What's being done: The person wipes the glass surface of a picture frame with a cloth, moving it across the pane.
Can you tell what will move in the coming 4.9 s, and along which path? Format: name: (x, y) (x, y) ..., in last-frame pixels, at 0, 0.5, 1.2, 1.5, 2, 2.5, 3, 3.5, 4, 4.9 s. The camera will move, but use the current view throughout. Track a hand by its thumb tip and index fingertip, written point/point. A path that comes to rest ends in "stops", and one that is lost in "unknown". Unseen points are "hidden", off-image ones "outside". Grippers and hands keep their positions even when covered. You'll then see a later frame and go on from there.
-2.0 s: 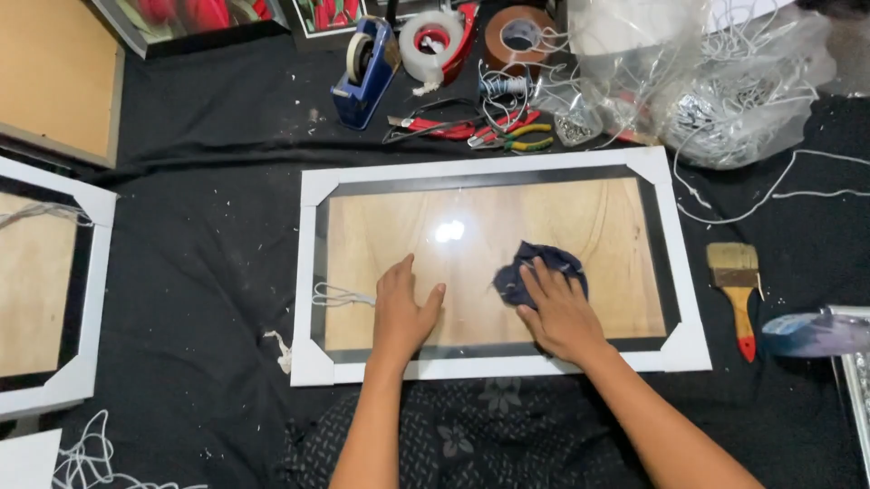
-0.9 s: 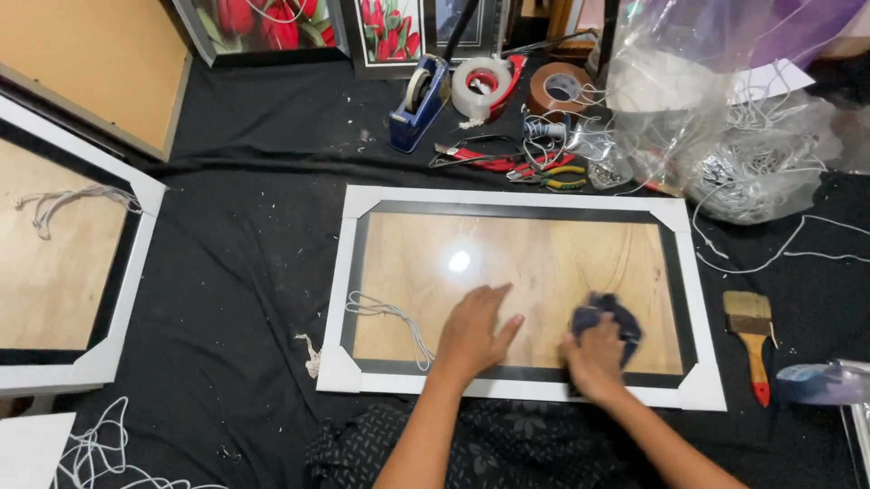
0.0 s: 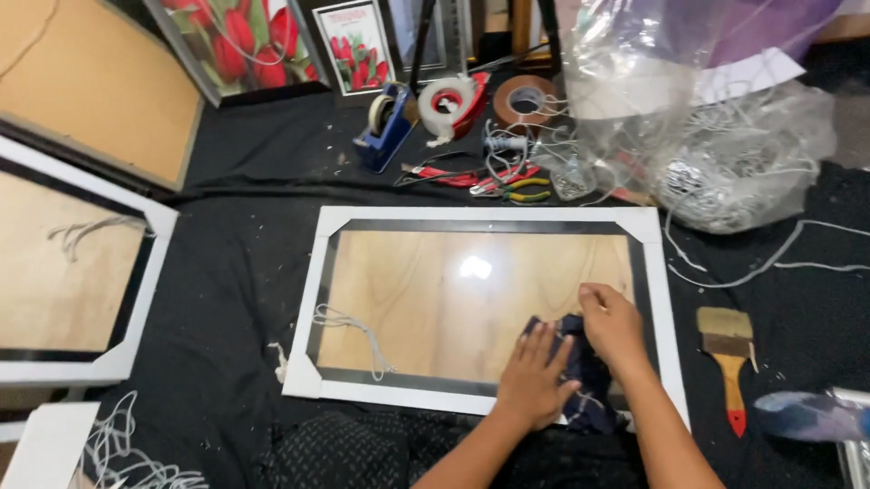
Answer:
dark blue checked cloth: (571, 369) (398, 348) (326, 352) (328, 346) (399, 360) (543, 324) (404, 350) (418, 365) (570, 363) (665, 337)
left hand: (577, 382)/(570, 336) (463, 362)/(432, 314) (417, 329)/(366, 329) (379, 308)/(333, 322) (474, 400)/(464, 361) (311, 283)/(315, 272) (307, 286)/(304, 292) (332, 277)/(325, 278) (391, 286)/(378, 278) (671, 395)/(684, 361)
right hand: (584, 292)/(580, 290) (571, 293)/(573, 288) (544, 307)/(552, 311) (543, 307)/(552, 310) (540, 308)/(547, 308) (538, 337)/(557, 305) (397, 413)/(376, 374) (433, 420)/(409, 389) (590, 411)/(593, 359) (576, 300)/(568, 282)

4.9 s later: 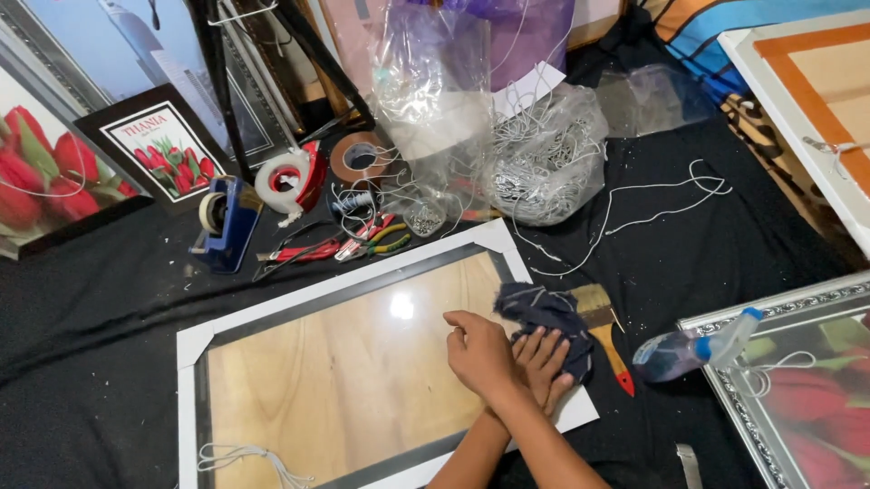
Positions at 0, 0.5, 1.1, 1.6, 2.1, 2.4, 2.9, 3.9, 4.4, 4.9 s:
dark blue checked cloth: (546, 326) (534, 279) (478, 254) (373, 287) (258, 336) (333, 314) (251, 351) (239, 366) (197, 366) (347, 299)
left hand: (570, 376)/(568, 341) (571, 314)/(562, 275) (507, 271)/(485, 239) (387, 296)/(374, 272) (278, 312)/(264, 335) (348, 329)/(337, 302) (265, 378)/(242, 355) (235, 385)/(214, 366) (228, 340)/(211, 329) (387, 289)/(368, 270)
right hand: (456, 329)/(445, 315) (474, 296)/(465, 280) (464, 299)/(467, 279) (441, 348)/(469, 323) (440, 348)/(471, 319) (441, 345)/(472, 318) (443, 342)/(474, 317) (446, 336)/(477, 317) (442, 335)/(472, 318) (448, 330)/(474, 310)

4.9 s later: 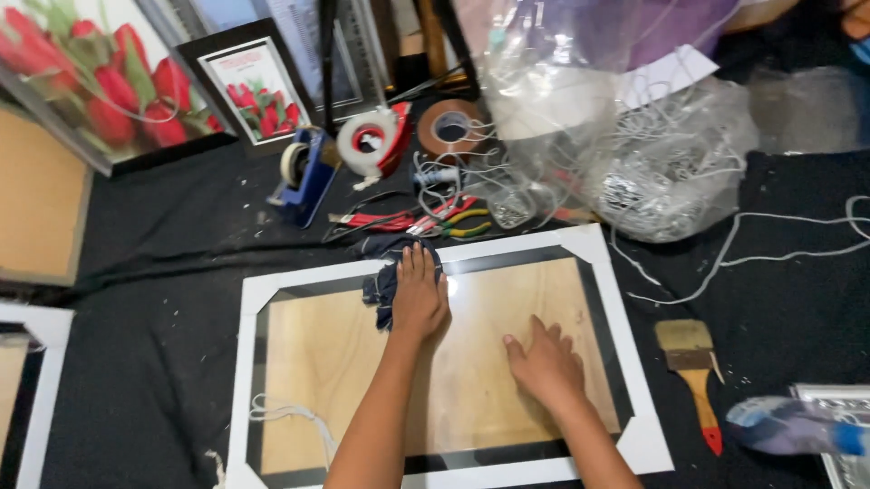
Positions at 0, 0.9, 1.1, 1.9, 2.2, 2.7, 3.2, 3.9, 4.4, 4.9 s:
dark blue checked cloth: (401, 278) (595, 314) (604, 384) (432, 443) (470, 440) (347, 452) (317, 441) (235, 455) (206, 468) (275, 483)
left hand: (444, 275)/(426, 251) (633, 386)/(622, 358) (638, 451)/(647, 427) (254, 407)/(243, 383) (145, 441)/(164, 434) outside/(222, 486) outside/(223, 483) outside/(222, 487) outside/(235, 482) outside/(229, 486)
right hand: (508, 336)/(536, 317) (571, 290)/(575, 276) (578, 294)/(582, 280) outside/(413, 461) outside/(459, 437) outside/(337, 462) outside/(302, 486) (228, 487)/(223, 445) (221, 467)/(195, 476) outside

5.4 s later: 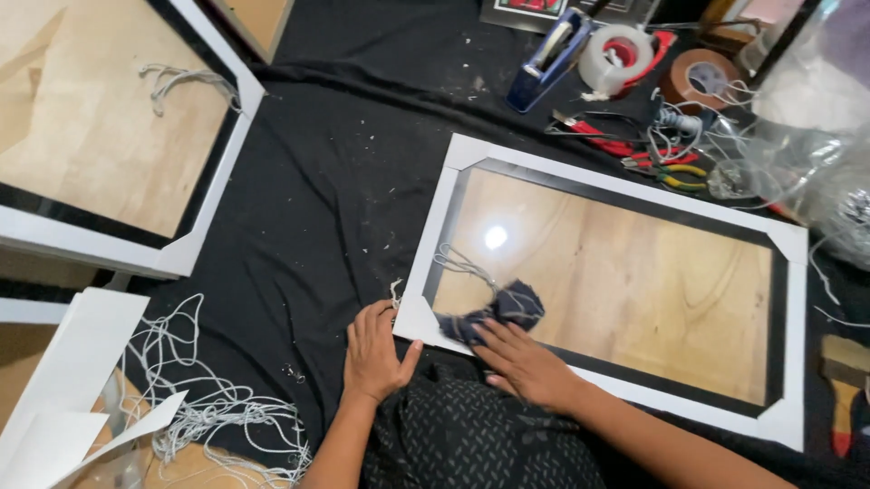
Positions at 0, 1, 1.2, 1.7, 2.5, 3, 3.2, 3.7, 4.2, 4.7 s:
dark blue checked cloth: (495, 315) (592, 329) (632, 353) (630, 319) (723, 338) (755, 291) (743, 284) (725, 383) (733, 344) (744, 326)
left hand: (419, 339)/(396, 311) (629, 371)/(593, 320) (683, 411)/(662, 366) (642, 364)/(650, 331) (774, 402)/(780, 351) (814, 330)/(771, 286) (800, 334)/(774, 283) (748, 443)/(747, 403) (797, 393)/(784, 347) (785, 334)/(793, 289)
right hand: (487, 380)/(470, 344) (743, 357)/(716, 330) (818, 316)/(807, 301) (858, 301)/(841, 283) outside outside outside outside outside outside

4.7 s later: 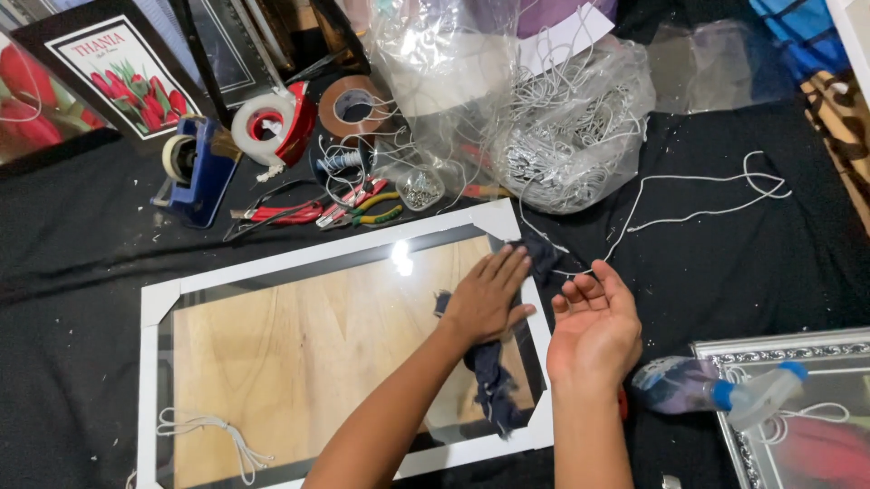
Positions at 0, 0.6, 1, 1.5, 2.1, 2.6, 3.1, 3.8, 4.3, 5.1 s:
dark blue checked cloth: (500, 319) (488, 305) (449, 296) (454, 299) (371, 303) (364, 350) (390, 350) (437, 423) (435, 460) (456, 413)
left hand: (536, 309)/(529, 258) (531, 285)/(526, 231) (448, 239)/(435, 204) (439, 256)/(426, 222) (348, 258)/(330, 247) (307, 399)/(286, 363) (220, 408)/(196, 397) (266, 413)/(247, 394) (256, 450)/(245, 419) (139, 423)/(144, 390)
right hand: (609, 279)/(597, 266) (613, 282)/(601, 266) (614, 283)/(601, 267) (593, 283)/(580, 266) (563, 273)/(548, 262) (391, 378)/(387, 330) (408, 404)/(395, 368) (431, 401)/(450, 395) (432, 406)/(451, 410) (465, 436)/(471, 410)

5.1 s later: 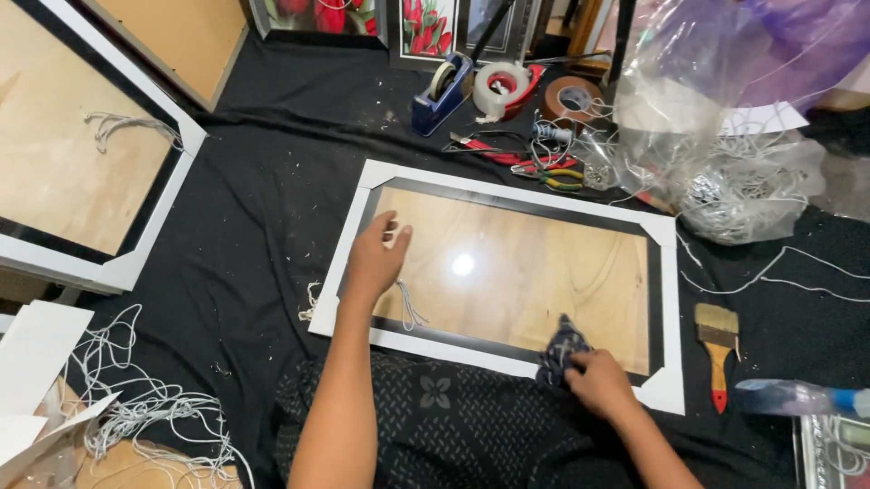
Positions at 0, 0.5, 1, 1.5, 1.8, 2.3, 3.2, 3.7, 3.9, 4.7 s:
dark blue checked cloth: (561, 353) (385, 318) (342, 300) (343, 245) (346, 230) (564, 225) (469, 183) (408, 178) (384, 165) (331, 280)
left hand: (407, 227)/(396, 213) (309, 221)/(310, 223) (266, 233)/(259, 239) (316, 228)/(304, 228) (338, 229)/(326, 233) (358, 235)/(339, 252) (352, 234)/(341, 253) (332, 235)/(345, 253) (329, 237)/(345, 255) (275, 210)/(303, 236)
right hand: (569, 371)/(571, 358) (393, 338)/(390, 342) (345, 339)/(343, 332) (353, 261)/(352, 258) (337, 274)/(345, 273) (567, 244)/(565, 233) (453, 202)/(468, 187) (382, 191)/(397, 186) (362, 187)/(372, 183) (324, 336)/(319, 326)

